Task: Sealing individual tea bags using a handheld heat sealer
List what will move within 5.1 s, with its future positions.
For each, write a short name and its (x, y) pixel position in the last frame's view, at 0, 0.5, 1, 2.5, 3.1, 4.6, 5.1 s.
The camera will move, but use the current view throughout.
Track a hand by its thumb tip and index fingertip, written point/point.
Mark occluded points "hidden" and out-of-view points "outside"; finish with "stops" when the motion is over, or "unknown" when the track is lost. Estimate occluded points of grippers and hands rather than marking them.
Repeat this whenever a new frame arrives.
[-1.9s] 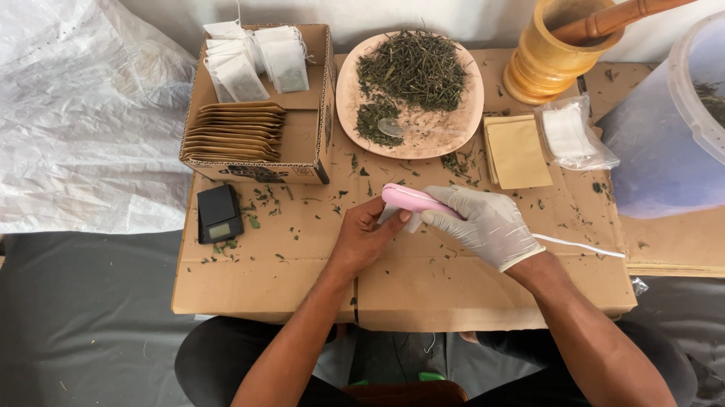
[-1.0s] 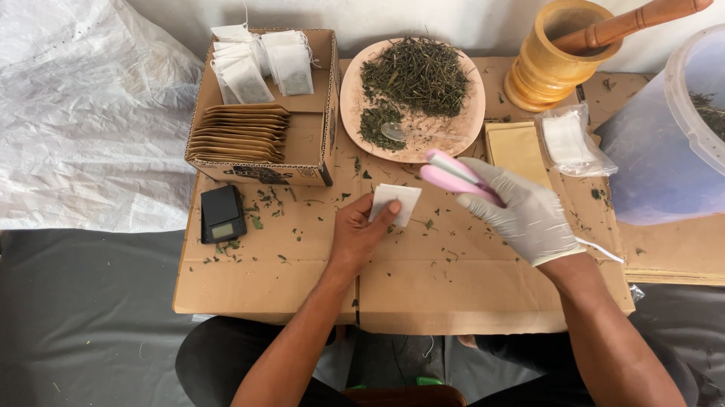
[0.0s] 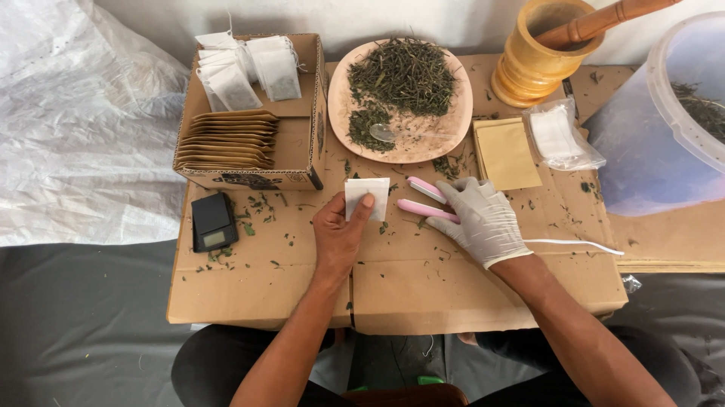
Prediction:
pink heat sealer: (437, 203) (443, 202) (466, 209) stops
white tea bag: (367, 199) (367, 198) (369, 174) (383, 166) (415, 195) (395, 183) (397, 183)
brown paper sachet: (506, 153) (506, 153) (502, 148) (501, 137) (435, 189) (421, 172) (424, 173)
brown paper sachet: hidden hidden hidden (534, 109) (522, 140) (502, 148) (507, 140)
left hand: (370, 195)/(369, 203) (372, 197)/(371, 200) (373, 172)/(375, 176) (386, 166)/(397, 155) (419, 201)/(428, 189) (404, 184)/(410, 172) (407, 183)/(413, 172)
right hand: (430, 222)/(439, 187) (428, 227)/(439, 182) (503, 195)/(504, 161) (560, 131)/(542, 127) (462, 170)/(458, 173) (502, 186)/(498, 155) (529, 159)/(536, 139)

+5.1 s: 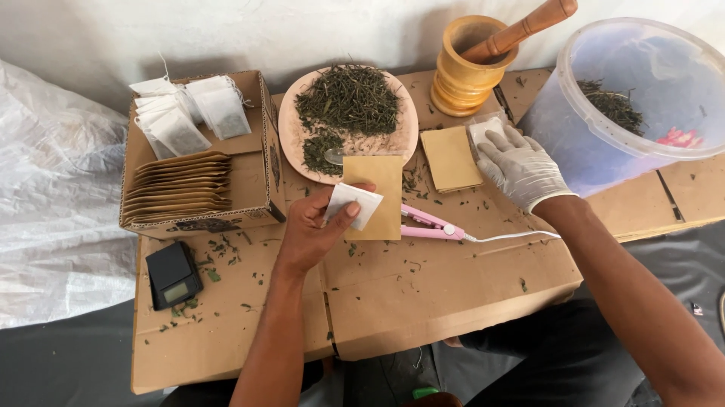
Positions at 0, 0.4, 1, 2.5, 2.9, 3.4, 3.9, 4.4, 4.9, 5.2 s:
white tea bag: (353, 206) (353, 208) (349, 214) (419, 213) (421, 225) (427, 222) (434, 232) (429, 249) (423, 243) (421, 236)
brown paper sachet: (373, 197) (373, 198) (372, 181) (395, 173) (400, 191) (398, 202) (409, 211) (403, 221) (388, 202) (385, 188)
left hand: (363, 205)/(367, 194) (360, 208)/(365, 196) (363, 214)/(367, 198) (413, 176)/(390, 185) (399, 173)/(382, 192) (394, 176)/(388, 191) (413, 186)/(404, 191) (431, 258)/(430, 168) (401, 206)/(364, 113) (342, 174)/(348, 211)
right hand: (475, 163)/(479, 143) (468, 144)/(468, 126) (368, 212)/(347, 195) (398, 188)/(413, 188) (391, 198)/(419, 211) (407, 179)/(414, 202) (420, 208)/(415, 208) (410, 214)/(406, 210) (424, 223)/(410, 207) (422, 218)/(404, 190)

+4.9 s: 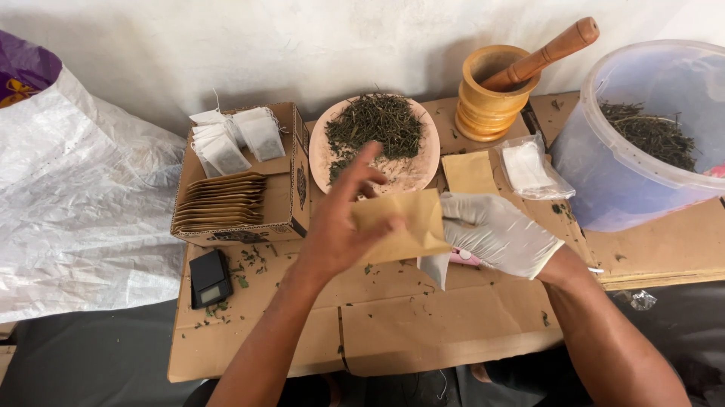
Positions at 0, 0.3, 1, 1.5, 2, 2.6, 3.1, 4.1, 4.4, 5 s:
white tea bag: (434, 268) (429, 262) (430, 274) (420, 292) (416, 286) (439, 293) (434, 282) (427, 225) (424, 220) (422, 213)
brown paper sachet: (401, 226) (397, 213) (395, 224) (398, 243) (398, 242) (408, 254) (401, 256) (400, 254) stops
left hand: (400, 232)/(374, 145) (357, 198)/(362, 233) (358, 204)/(366, 227) (356, 212)/(368, 239) (349, 224)/(367, 231) (416, 298)/(401, 209) (418, 282)/(409, 221) (432, 293)/(397, 218) (432, 289)/(394, 214) (432, 283)/(388, 212)
right hand: (435, 248)/(423, 232) (430, 244)/(416, 216) (404, 250)/(402, 238) (410, 269)/(397, 253) (415, 255)/(407, 243) (427, 268)/(414, 247) (412, 252)/(411, 240) (421, 235)/(419, 218) (414, 231)/(414, 211) (419, 222)/(420, 208)

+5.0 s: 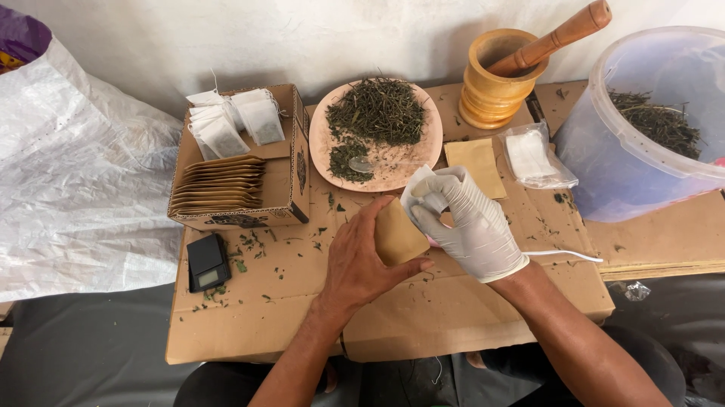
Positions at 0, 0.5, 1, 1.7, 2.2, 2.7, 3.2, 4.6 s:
white tea bag: (423, 197) (422, 197) (424, 209) (410, 219) (413, 220) (405, 231) hidden hidden
brown paper sachet: (399, 233) (396, 230) (392, 229) (390, 232) (391, 233) (385, 234) (390, 236) (384, 232)
left hand: (430, 268)/(387, 196) (428, 255)/(383, 191) (419, 247)/(381, 194) (417, 245)/(384, 199) (420, 250)/(388, 204) (415, 248)/(387, 199) (420, 250)/(396, 202) (371, 226)/(383, 227)
right hand: (419, 207)/(420, 192) (421, 207)/(423, 185) (416, 223)/(422, 214) (403, 231)/(395, 218) (413, 231)/(398, 217) (409, 250)/(392, 227) (398, 263)/(391, 247) (404, 251)/(390, 222)

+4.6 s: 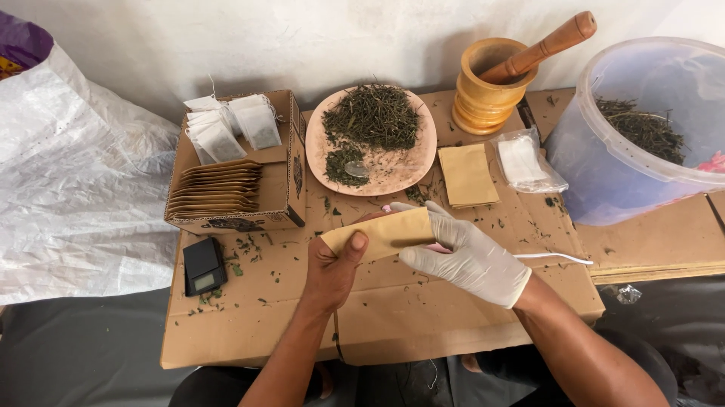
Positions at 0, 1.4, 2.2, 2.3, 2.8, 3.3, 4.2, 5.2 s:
pink heat sealer: (436, 245) (436, 245) (436, 245) (436, 245) (436, 245) (436, 245) (436, 245) (403, 235)
brown paper sachet: (379, 235) (385, 239) (383, 228) (393, 235) (388, 264) (393, 264) (392, 240) (331, 228)
left hand: (367, 230)/(379, 230) (374, 239)/(389, 212) (366, 231)/(380, 219) (370, 234)/(379, 216) (385, 235)/(386, 233) (373, 227)/(380, 219) (366, 231)/(367, 201) (333, 243)/(334, 228)
right hand: (400, 254)/(386, 226) (411, 249)/(394, 230) (415, 223)/(427, 233) (411, 229)/(427, 239) (397, 237)/(401, 216) (393, 227)/(389, 215) (402, 215)/(398, 201) (414, 259)/(424, 219)

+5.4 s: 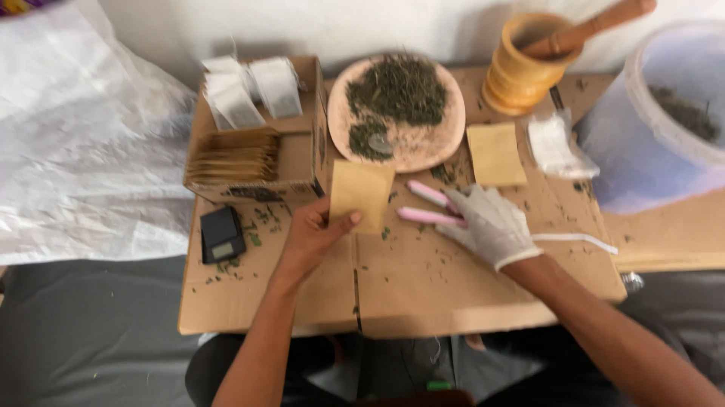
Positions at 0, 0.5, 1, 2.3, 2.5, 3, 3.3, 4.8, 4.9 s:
pink heat sealer: (437, 208) (461, 185) (428, 194) (408, 172) (399, 188) (390, 193) (385, 187) stops
brown paper sachet: (360, 197) (358, 194) (384, 203) (385, 205) (383, 221) (374, 223) hidden hidden hidden
left hand: (364, 214)/(361, 200) (364, 212)/(361, 200) (387, 222)/(389, 206) (389, 219)/(389, 200) (382, 221)/(377, 183) (378, 222)/(375, 193) stops
right hand: (440, 229)/(448, 197) (468, 198)/(477, 173) (422, 222)/(429, 176) (415, 202)/(414, 172) (410, 219)/(405, 189) (409, 220)/(396, 194) (409, 215)/(395, 188) (402, 210)/(392, 192) (400, 212)/(391, 193)

